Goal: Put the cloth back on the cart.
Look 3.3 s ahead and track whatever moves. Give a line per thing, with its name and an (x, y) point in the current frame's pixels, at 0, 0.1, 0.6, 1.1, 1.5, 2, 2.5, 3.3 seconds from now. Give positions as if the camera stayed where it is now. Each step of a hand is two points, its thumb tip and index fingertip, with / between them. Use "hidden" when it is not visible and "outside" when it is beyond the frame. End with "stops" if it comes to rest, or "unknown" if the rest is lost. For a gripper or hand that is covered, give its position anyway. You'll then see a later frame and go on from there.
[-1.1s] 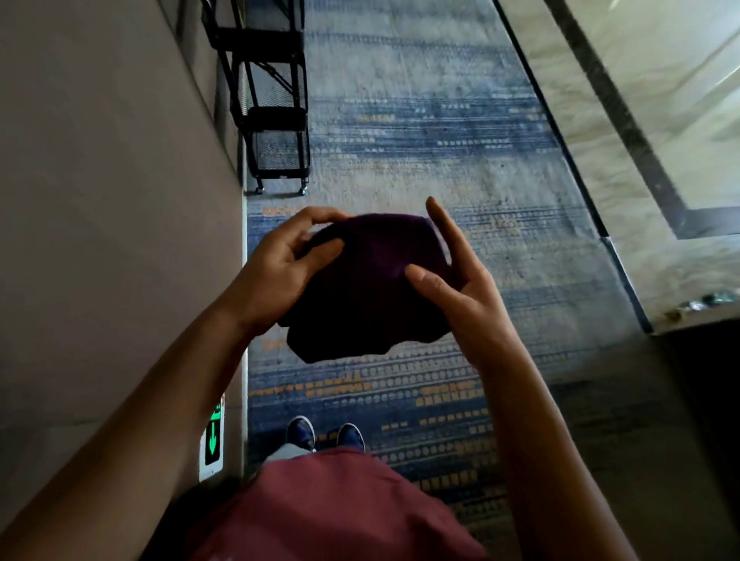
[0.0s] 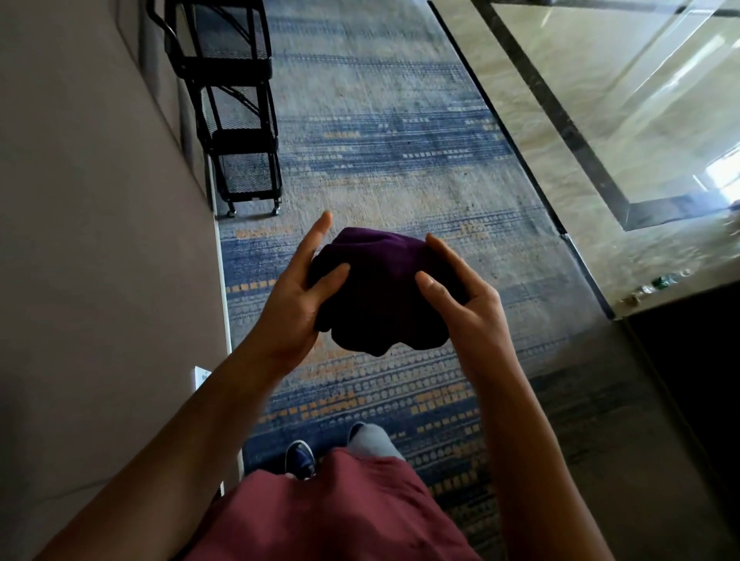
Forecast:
folded purple cloth: (380, 289) (382, 282) (431, 133) (405, 53) outside outside outside (229, 48)
left hand: (350, 268)/(336, 219) (352, 257)/(337, 212) (409, 119)/(384, 96) (375, 35)/(362, 5) outside outside outside (216, 56)/(189, 58)
right hand: (420, 277)/(429, 237) (416, 270)/(430, 226) (458, 115)/(461, 85) (427, 47)/(428, 14) outside outside outside (226, 32)/(211, 30)

